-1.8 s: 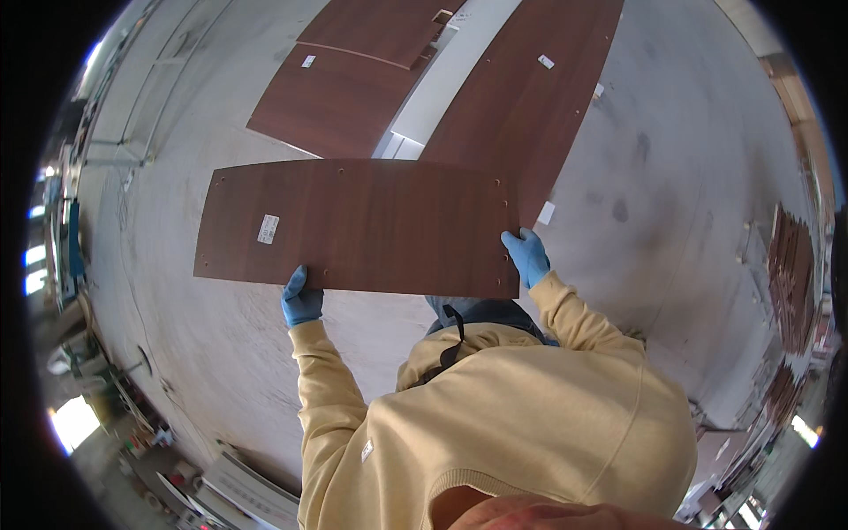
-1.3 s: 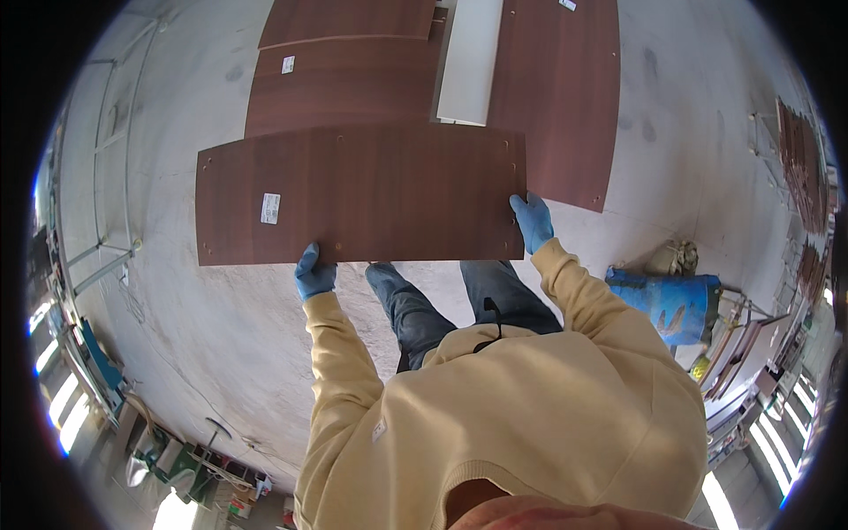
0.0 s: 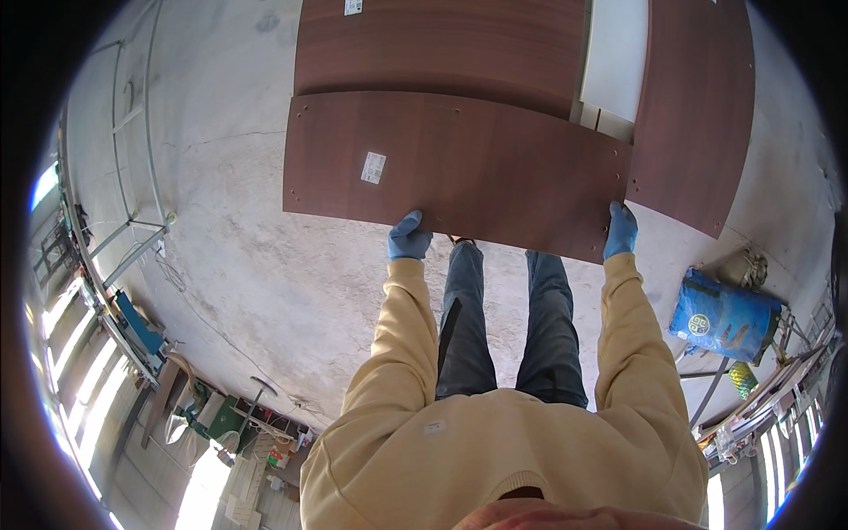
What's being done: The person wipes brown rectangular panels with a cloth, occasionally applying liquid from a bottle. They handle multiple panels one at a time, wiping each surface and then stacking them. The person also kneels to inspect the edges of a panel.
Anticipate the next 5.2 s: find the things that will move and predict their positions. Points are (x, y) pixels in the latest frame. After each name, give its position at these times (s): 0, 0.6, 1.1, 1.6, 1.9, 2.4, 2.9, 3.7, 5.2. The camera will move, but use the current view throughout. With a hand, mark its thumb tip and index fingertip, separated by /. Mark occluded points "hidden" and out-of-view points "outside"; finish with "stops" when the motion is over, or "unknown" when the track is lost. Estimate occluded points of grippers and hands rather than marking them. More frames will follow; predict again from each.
brown rectangular panel with label: (458, 164) (467, 166) (504, 184) (714, 260) (783, 293) (812, 332) (824, 334) (800, 351) (808, 355)
white wiping cloth: hidden hidden hidden hidden hidden hidden hidden (822, 368) (808, 380)
left hand: (413, 214)/(408, 199) (410, 215)/(404, 196) (415, 219)/(421, 197) (671, 252)/(670, 215) (777, 266)/(777, 240) (823, 291)/(823, 283) (834, 304)/(834, 300) (816, 342)/(814, 342) (821, 338)/(820, 332)
right hand: (615, 201)/(612, 200) (612, 202)/(605, 203) (645, 257)/(635, 255) (713, 364)/(702, 353) (751, 380)/(746, 370) (772, 395)/(770, 388) (788, 383)/(788, 378) (780, 381)/(782, 373) (805, 375)/(802, 380)

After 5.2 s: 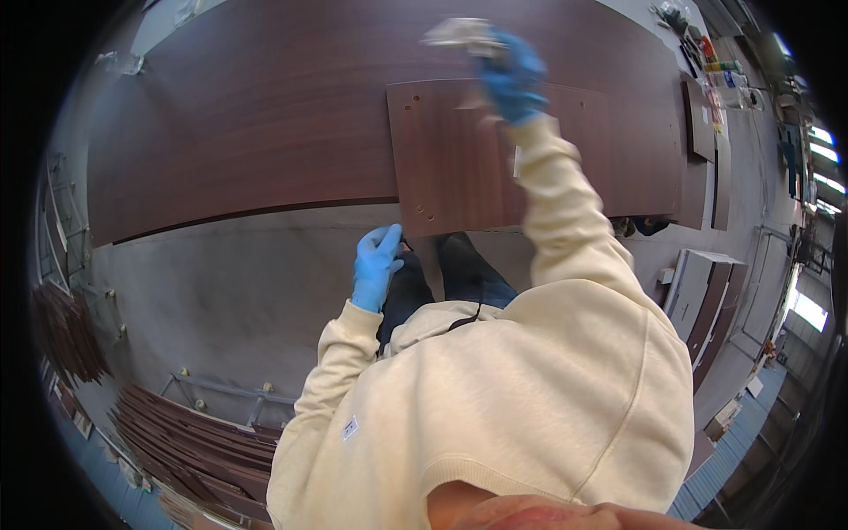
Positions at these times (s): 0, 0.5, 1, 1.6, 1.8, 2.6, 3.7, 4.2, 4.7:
brown rectangular panel with label: (530, 156) (539, 161) (541, 167) (551, 183) (552, 175) (501, 92) (526, 81) stops
white wiping cloth: (466, 42) (629, 184) (555, 245) (619, 234) (624, 225) (521, 14) (489, 20) (588, 2) (621, 18)
left hand: (399, 226)/(404, 232) (427, 213)/(426, 208) (433, 246)/(440, 236) (416, 294)/(407, 229) (426, 262)/(423, 222) (368, 84)/(365, 83) (430, 78)/(407, 42) (422, 80)/(400, 46) (418, 80)/(400, 48)
right hand: (468, 54)/(483, 37) (639, 184)/(643, 178) (587, 214)/(585, 209) (633, 191)/(629, 192) (647, 173)/(641, 173) (504, 36)/(512, 25) (460, 54)/(465, 32) (563, 10)/(561, 3) (594, 18)/(598, 14)

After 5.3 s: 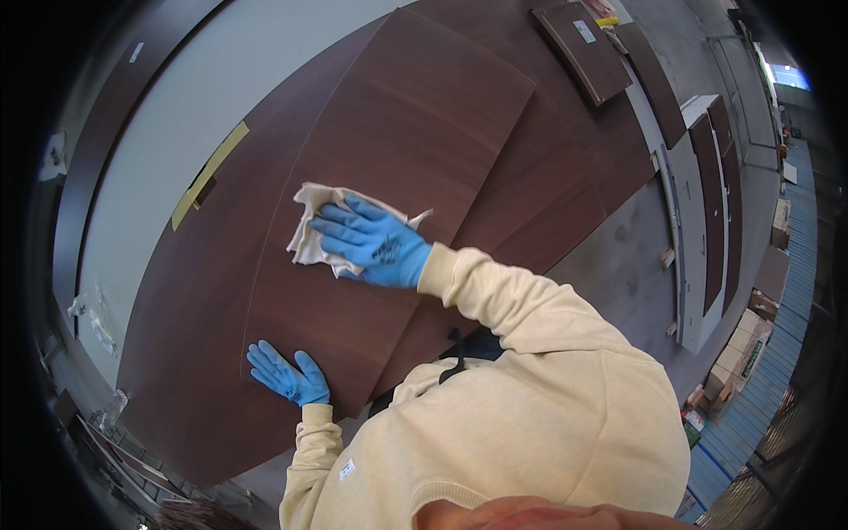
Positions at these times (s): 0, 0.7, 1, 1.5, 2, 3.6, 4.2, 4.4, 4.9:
white wiping cloth: (339, 228) (427, 164) (493, 109) (396, 198) (262, 343) (218, 399) (205, 420) (217, 425) (243, 463)
clear plastic bottle with white cap: (114, 407) (114, 407) (114, 407) (114, 407) (114, 407) (99, 380) (144, 440) (233, 474) (270, 503)
left hand: (297, 350)/(260, 340) (298, 350)/(260, 340) (298, 350)/(261, 340) (302, 345)/(262, 335) (328, 420)/(301, 397) (102, 378)/(95, 386) (143, 443)/(130, 432) (233, 482)/(219, 456) (255, 503)/(273, 485)
right hand: (338, 231)/(322, 201) (424, 192)/(425, 167) (467, 131)/(480, 108) (419, 196)/(401, 179) (303, 350)/(278, 333) (206, 383)/(205, 366) (198, 419)/(197, 408) (222, 428)/(212, 413) (258, 468)/(238, 450)

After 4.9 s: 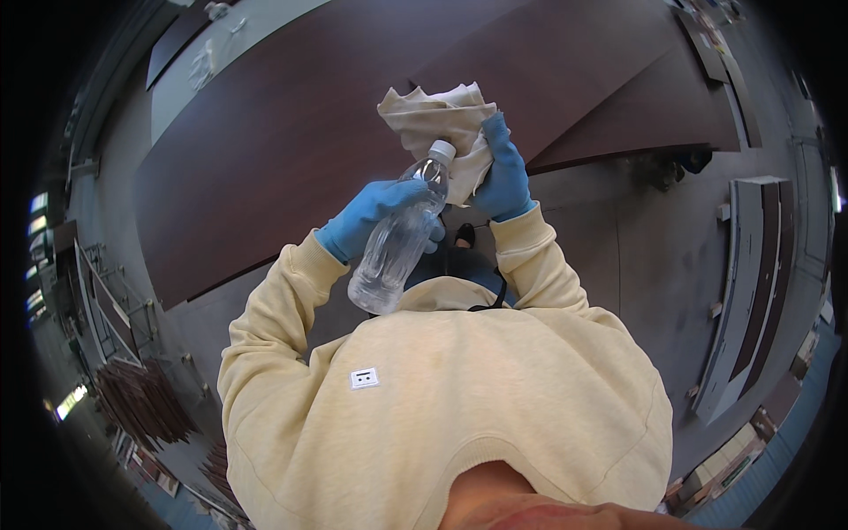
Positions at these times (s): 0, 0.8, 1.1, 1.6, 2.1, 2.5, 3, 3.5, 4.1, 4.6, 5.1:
white wiping cloth: (440, 130) (440, 129) (435, 134) (440, 133) (550, 71) (499, 97) (502, 95) (501, 97) (446, 157) (476, 165) (531, 122)
clear plastic bottle with white cap: (401, 231) (403, 224) (426, 223) (438, 206) (305, 144) (295, 146) stops
left hand: (418, 180)/(435, 200) (416, 167)/(436, 193) (426, 170)/(452, 189) (443, 199)/(436, 178) (313, 140)/(280, 127) (307, 138)/(274, 136) (390, 187)/(364, 170) (397, 296)/(396, 283) (403, 153)/(395, 124) (400, 155)/(392, 123) (397, 159)/(389, 127)
right hand: (500, 115)/(449, 113) (494, 110)/(451, 105) (482, 103)/(441, 109) (485, 97)/(442, 106) (569, 67)/(551, 61) (485, 119)/(487, 94) (486, 118)/(489, 92) (487, 119)/(490, 95) (445, 191)/(439, 172) (478, 196)/(471, 175) (512, 155)/(514, 133)

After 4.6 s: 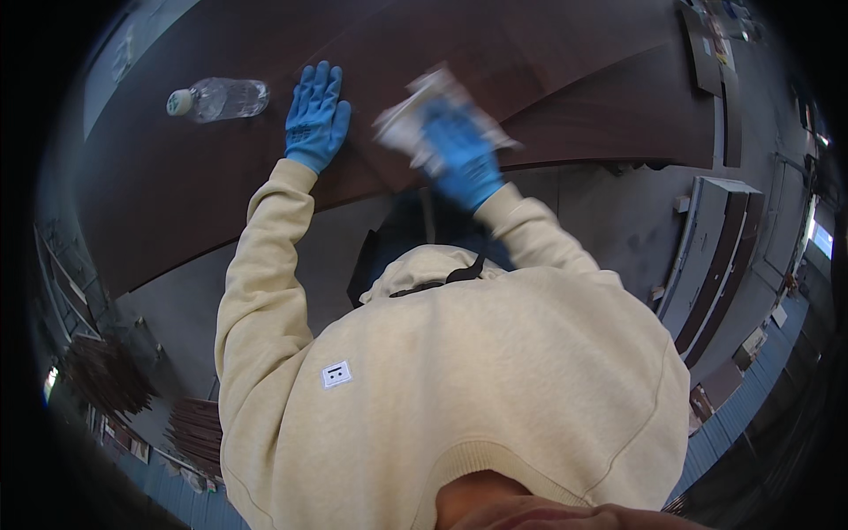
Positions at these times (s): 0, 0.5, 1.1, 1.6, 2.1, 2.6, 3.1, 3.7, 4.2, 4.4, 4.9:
white wiping cloth: (432, 119) (505, 76) (452, 103) (614, 10) (538, 54) (616, 23) (659, 31) (609, 14) outside outside (652, 27)
left hand: (345, 104)/(338, 67) (341, 109)/(334, 72) (353, 97)/(344, 58) (432, 88)/(392, 53) (431, 92)/(393, 54) unknown
right hand: (431, 154)/(426, 130) (476, 110)/(483, 86) (447, 130)/(448, 100) (607, 15)/(611, 6) (543, 70)/(537, 46) (602, 27)/(623, 15) (637, 23)/(655, 24) (598, 19)/(613, 5) outside outside (633, 20)/(646, 18)

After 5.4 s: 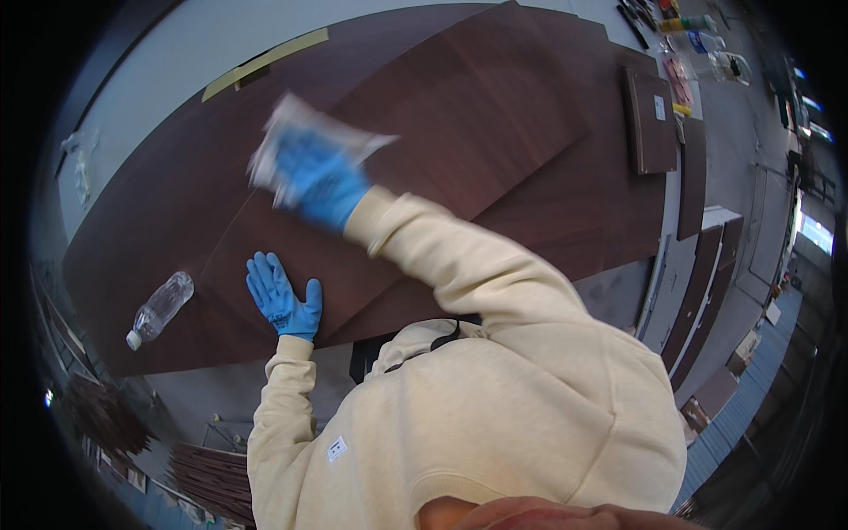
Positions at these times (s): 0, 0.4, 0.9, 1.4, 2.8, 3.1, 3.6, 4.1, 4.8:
white wiping cloth: (302, 152) (459, 52) (325, 143) (232, 267) (255, 280) (408, 132) (288, 305) (330, 329) (389, 244)
left hand: (314, 278)/(271, 251) (321, 274)/(277, 249) (317, 323)/(278, 334) (322, 319)/(284, 328) (314, 325)/(280, 334) (320, 326)/(284, 334) (315, 329)/(281, 335) (308, 330)/(282, 331) (304, 328)/(280, 328)
right hand: (298, 179)/(288, 155) (406, 65)/(424, 42) (310, 175)/(306, 145) (253, 290)/(226, 281) (274, 299)/(262, 288) (401, 157)/(405, 134) (309, 325)/(283, 312) (350, 336)/(331, 327) (380, 278)/(375, 264)

